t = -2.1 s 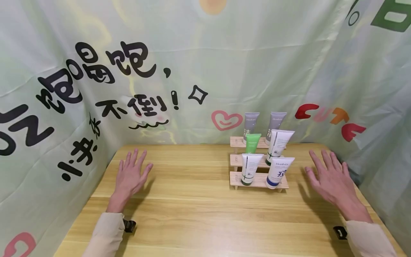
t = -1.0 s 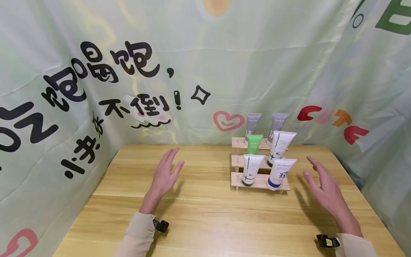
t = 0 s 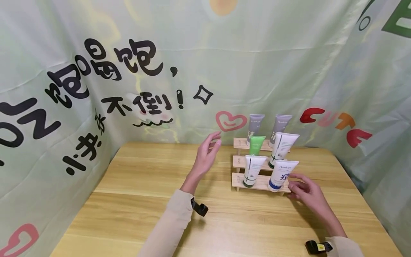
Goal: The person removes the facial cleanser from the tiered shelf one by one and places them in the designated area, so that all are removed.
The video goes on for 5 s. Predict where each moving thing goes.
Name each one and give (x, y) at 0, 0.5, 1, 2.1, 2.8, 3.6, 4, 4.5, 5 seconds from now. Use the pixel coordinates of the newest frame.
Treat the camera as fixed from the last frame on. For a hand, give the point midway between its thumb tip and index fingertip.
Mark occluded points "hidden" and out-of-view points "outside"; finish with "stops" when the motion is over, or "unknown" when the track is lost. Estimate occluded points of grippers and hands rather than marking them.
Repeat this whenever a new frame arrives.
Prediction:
gray facial cleanser tube: (254, 127) (254, 127) (254, 127) (251, 128) (240, 132) (226, 145) (220, 154) (214, 158) (215, 161)
left hand: (224, 136) (239, 128) (249, 122) (254, 124) (242, 126) (228, 138) (221, 147) (216, 155) (216, 160)

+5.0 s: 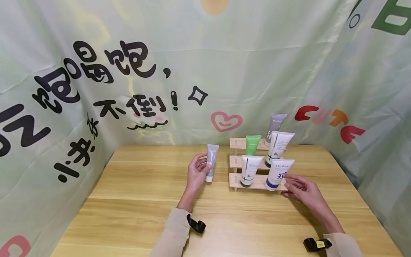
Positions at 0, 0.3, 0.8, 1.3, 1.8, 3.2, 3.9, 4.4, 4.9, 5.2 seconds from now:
left hand: (212, 161) (213, 160) (214, 161) (215, 163) (213, 164) (224, 150) (252, 127) (268, 117) (278, 116) (278, 118)

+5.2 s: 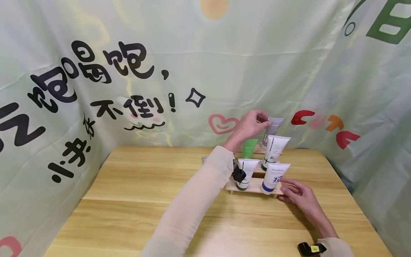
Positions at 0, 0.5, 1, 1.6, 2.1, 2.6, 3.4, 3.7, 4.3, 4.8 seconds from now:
gray facial cleanser tube: (271, 131) (270, 131) (256, 118) (234, 118) (223, 128) (220, 135) (203, 152) (200, 153) (195, 156) (192, 162)
left hand: (275, 122) (273, 121) (259, 105) (236, 105) (224, 118) (221, 128) (204, 145) (201, 149) (195, 153) (192, 159)

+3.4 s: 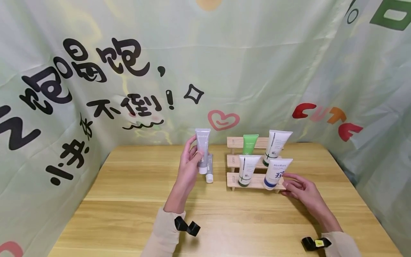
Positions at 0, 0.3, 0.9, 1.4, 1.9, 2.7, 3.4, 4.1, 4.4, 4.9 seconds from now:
gray facial cleanser tube: (203, 150) (200, 151) (195, 154) (193, 160) (192, 164) (194, 167) stops
left hand: (204, 143) (200, 147) (195, 151) (193, 157) (193, 160) (197, 162) (196, 163) (195, 163) (194, 163) (198, 157)

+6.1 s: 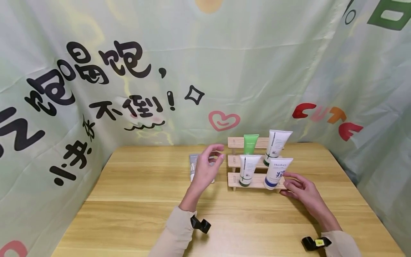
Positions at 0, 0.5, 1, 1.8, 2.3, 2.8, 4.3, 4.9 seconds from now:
green facial cleanser tube: (250, 146) (250, 146) (250, 146) (250, 147) (242, 145) (229, 146) (202, 156) (188, 155)
left hand: (228, 152) (240, 145) (249, 140) (252, 142) (244, 139) (229, 139) (203, 151) (189, 151)

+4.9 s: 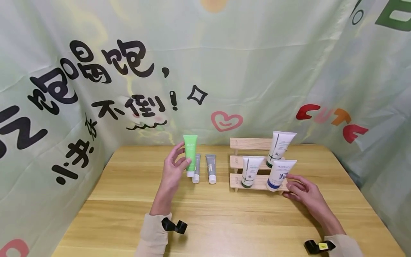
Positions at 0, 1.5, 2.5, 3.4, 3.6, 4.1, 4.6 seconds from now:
green facial cleanser tube: (190, 155) (181, 166) (181, 168) stops
left hand: (191, 152) (182, 161) (183, 163) (181, 163) (182, 160) (186, 158) (199, 158)

